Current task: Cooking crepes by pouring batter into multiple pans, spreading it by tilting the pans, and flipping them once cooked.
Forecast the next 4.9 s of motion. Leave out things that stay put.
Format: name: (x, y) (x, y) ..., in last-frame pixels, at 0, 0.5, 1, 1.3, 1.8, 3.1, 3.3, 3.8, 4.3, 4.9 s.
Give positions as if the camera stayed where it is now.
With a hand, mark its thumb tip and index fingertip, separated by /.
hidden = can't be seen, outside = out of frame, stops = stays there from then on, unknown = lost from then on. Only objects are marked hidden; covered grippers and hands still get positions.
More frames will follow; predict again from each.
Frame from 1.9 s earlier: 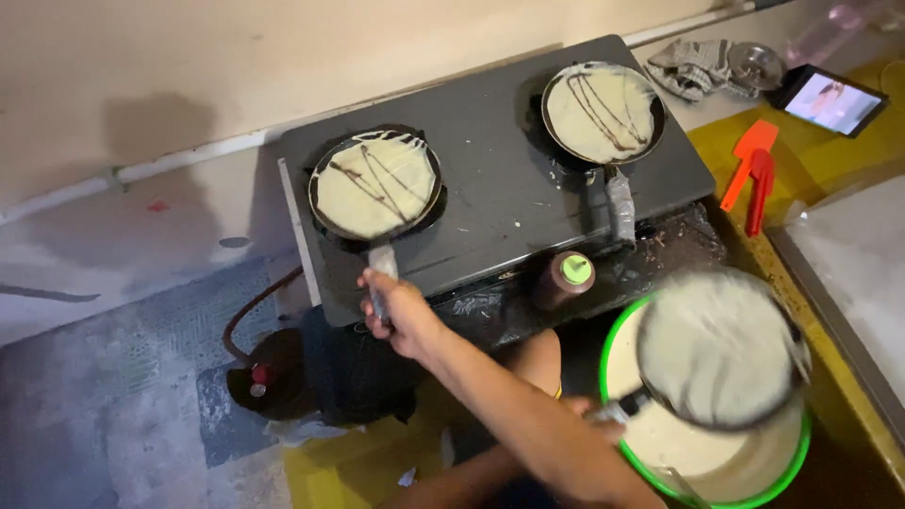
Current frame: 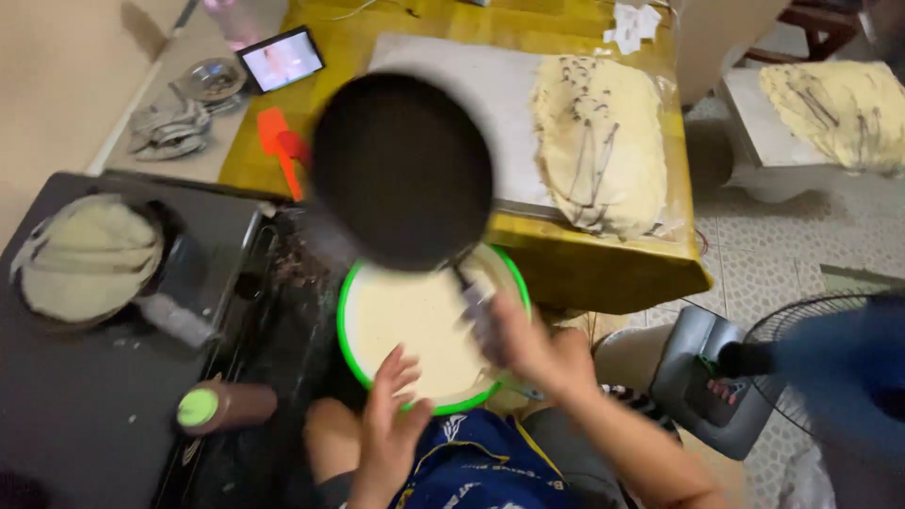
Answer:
black frying pan with wrapped handle: (402, 171) outside (386, 372) (449, 351) (283, 363) (400, 323) (408, 324) (376, 311) (386, 279) (450, 350)
chocolate sauce squeeze bottle with green cap: (226, 407) (221, 401) (469, 393) (515, 402) (396, 328) (225, 409) stops
ladle with green handle: (512, 383) (512, 383) (512, 383) (512, 383) (512, 383) (522, 314) (497, 326) (457, 293) (457, 322) (481, 331)
left hand: (416, 412)/(393, 356) outside (386, 492)/outside (438, 461)/(429, 483) (326, 501)/outside (376, 412)/(349, 426) (387, 401)/(375, 421) (359, 393)/(368, 421) (420, 390)/(421, 405) (425, 400)/(413, 422)
right hand: (494, 302)/(476, 315) (229, 450)/(231, 362) (425, 417)/(439, 364) (485, 394)/(478, 395) (363, 340)/(390, 288) (597, 326)/(582, 310) (582, 351)/(563, 323) (545, 329)/(524, 300) (567, 357)/(536, 337) (547, 372)/(539, 344)

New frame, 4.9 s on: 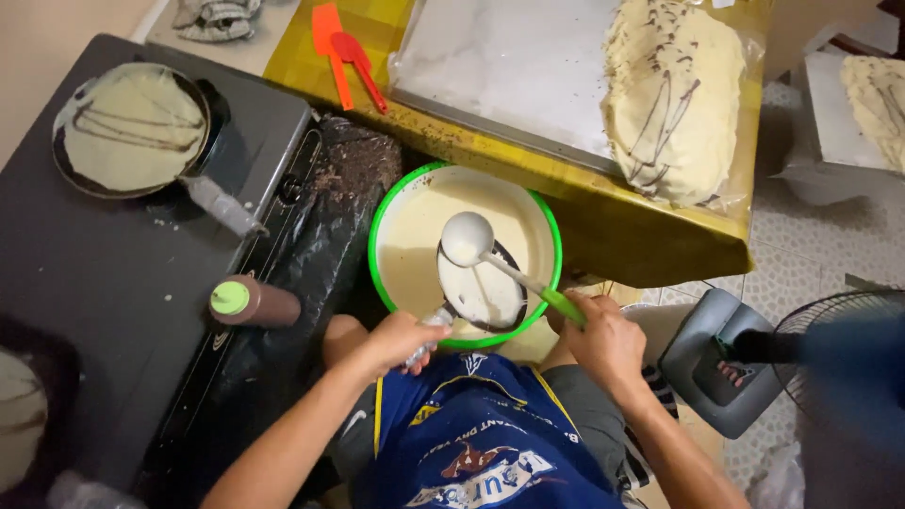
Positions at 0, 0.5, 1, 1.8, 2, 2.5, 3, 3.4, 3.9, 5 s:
black frying pan with wrapped handle: (481, 286) (499, 262) (504, 250) (490, 254) (475, 241) (445, 232) (453, 234) (449, 233) (394, 208) (140, 132)
black frying pan with wrapped handle: (131, 129) (131, 129) (131, 129) (131, 129) (131, 129) (131, 129) (131, 129) (131, 129) (121, 124) (676, 121)
ladle with green handle: (515, 273) (556, 233) (519, 258) (559, 224) (535, 260) (543, 247) (525, 310) (527, 317) hidden (545, 326)
crepe with chocolate stripes: hidden (498, 263) (504, 250) (487, 254) (473, 244) (442, 233) (422, 222) (407, 215) (390, 206) (140, 132)
left hand: (449, 329)/(433, 348) (459, 366)/(457, 376) (455, 359)/(452, 367) (444, 354)/(436, 364) (438, 341)/(430, 353) (413, 325)/(397, 337) (383, 315)/(358, 320) (383, 309)/(375, 322) (397, 321)/(405, 336) (301, 280)/(365, 284)
right hand: (573, 323)/(569, 296) (627, 300)/(616, 268) (591, 314)/(592, 278) (627, 298)/(612, 269) (623, 323)/(605, 298) (623, 326)/(612, 291) (551, 345)/(545, 330) (540, 339)/(540, 302) (187, 190)/(187, 212) (696, 239)/(716, 202)

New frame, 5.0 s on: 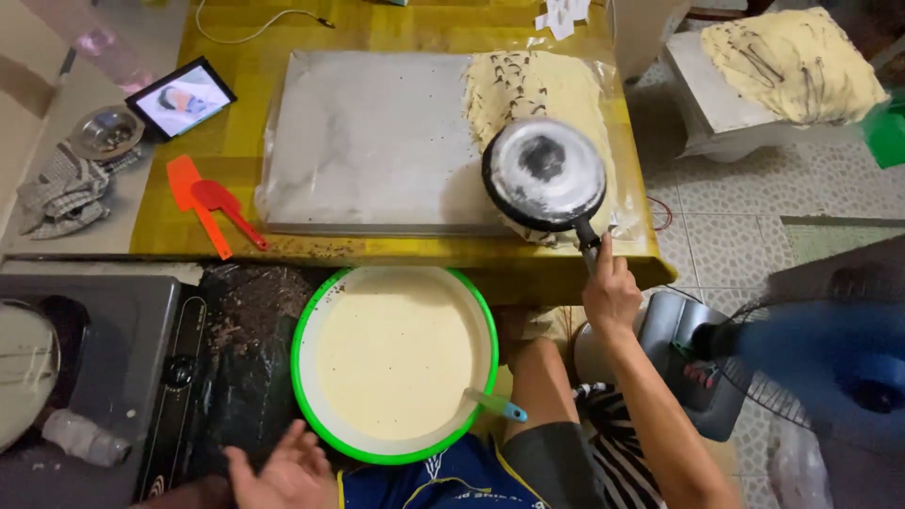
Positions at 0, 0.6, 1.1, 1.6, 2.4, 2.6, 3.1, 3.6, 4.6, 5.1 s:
black frying pan with wrapped handle: (544, 173) (479, 144) outside outside (364, 408) (213, 450) outside (344, 388) (325, 362) (350, 340)
chocolate sauce squeeze bottle with green cap: outside outside (226, 499) (288, 486) (458, 451) (330, 397) (249, 455) outside stops
ladle with green handle: (492, 403) (492, 403) (492, 403) (492, 403) (492, 403) (492, 403) (492, 403) (476, 343) (402, 342) (401, 401)
left hand: (222, 451)/(296, 426) (397, 415)/(390, 393) outside outside outside outside outside (341, 496)/outside (314, 463)/(331, 488) (379, 454)/(395, 476)
right hand: (604, 274)/(607, 237) (552, 246)/(552, 215) (265, 482)/(269, 487) outside/(277, 445) (422, 473)/(446, 410) (305, 429)/(327, 356) (338, 449)/(336, 407) (526, 352)/(517, 351) (488, 373)/(468, 347) (500, 422)/(471, 408)

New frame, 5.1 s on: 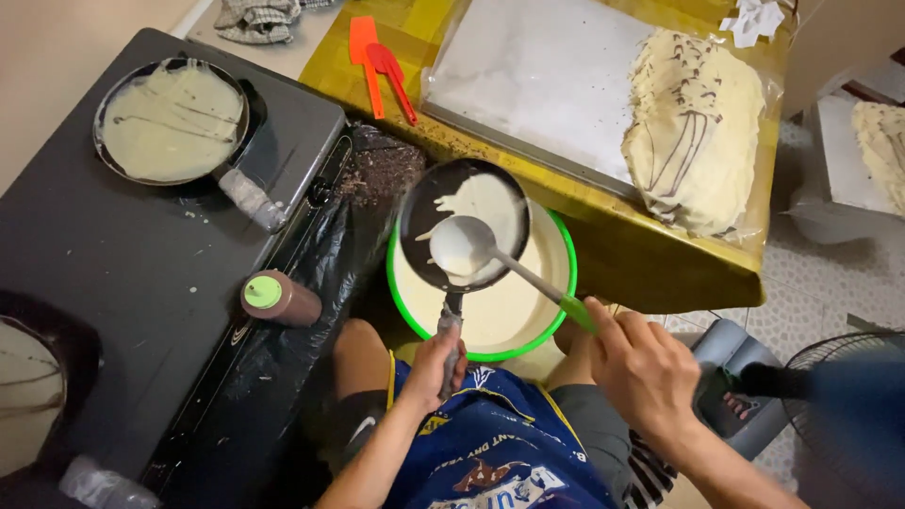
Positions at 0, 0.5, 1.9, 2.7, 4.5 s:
black frying pan with wrapped handle: (23, 396) (23, 396) (23, 396) (23, 396) (408, 223)
black frying pan with wrapped handle: (464, 225) (500, 279) (533, 268) (474, 270) outside
ladle with green handle: (523, 274) (530, 273) (563, 239) (533, 328) hidden
crepe with chocolate stripes: (23, 396) (23, 396) (23, 396) (23, 396) (399, 226)
left hand: (456, 329)/(460, 354) (455, 319)/(440, 342) (465, 373)/(463, 389) (393, 339)/(386, 346) (85, 460)/(110, 462)
right hand: (608, 322)/(588, 301) (577, 322)/(579, 299) (618, 302)/(628, 274) (564, 356)/(556, 343) (516, 338)/(472, 324)

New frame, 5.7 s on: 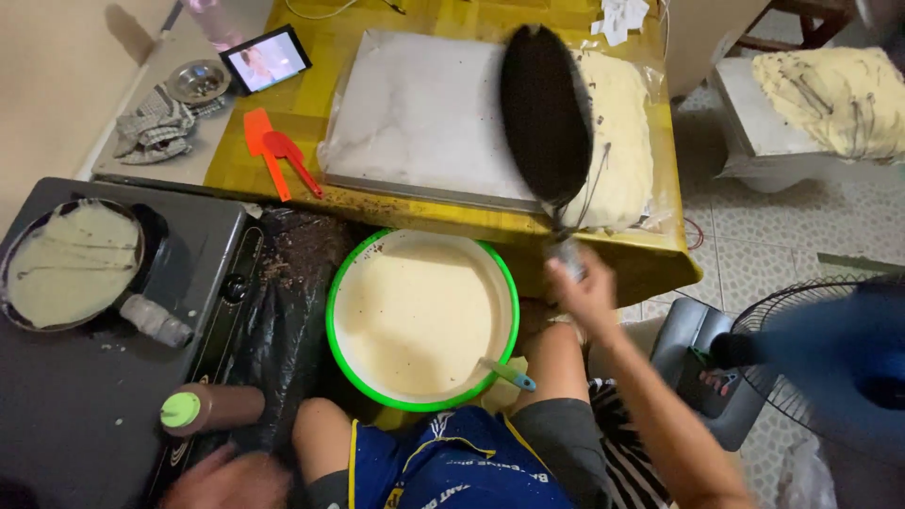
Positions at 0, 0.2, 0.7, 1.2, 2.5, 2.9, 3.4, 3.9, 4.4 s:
black frying pan with wrapped handle: (546, 116) (294, 251) outside (354, 380) outside (320, 351) (387, 329) (382, 350) (392, 326)
chocolate sauce squeeze bottle with green cap: (213, 407) (213, 407) (208, 407) (448, 399) (214, 410) (217, 420) stops
ladle with green handle: (506, 373) (506, 373) (506, 373) (506, 373) (506, 373) (506, 373) (506, 373) (498, 363) (516, 317)
right hand: (555, 268)/(552, 261) (448, 347)/(415, 380) (207, 455)/(215, 368) (408, 443)/(417, 390) (222, 450)/(223, 378) (361, 287)/(363, 266) (654, 403)/(661, 384) (523, 365)/(521, 374) (588, 327)/(577, 310)

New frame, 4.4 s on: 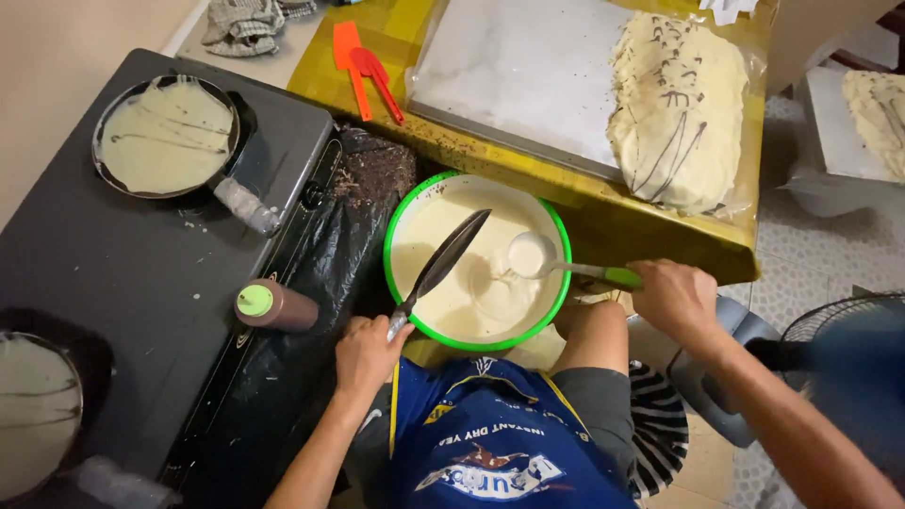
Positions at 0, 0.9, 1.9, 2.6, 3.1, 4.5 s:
black frying pan with wrapped handle: (450, 253) (440, 236) (496, 277) (527, 259) (528, 249) (445, 254)
ladle with green handle: (573, 267) (519, 223) (534, 261) (553, 230) (573, 250) hidden
left hand: (413, 327)/(385, 341) (419, 328)/(431, 345) (459, 326)/(443, 346) (495, 375)/(488, 383) (485, 364)/(478, 373) (424, 332)/(409, 340)
right hand: (640, 291)/(630, 274) (601, 268)/(580, 245) (587, 316)/(586, 288) (651, 291)/(615, 267) (681, 315)/(653, 284) (497, 278)/(495, 269)

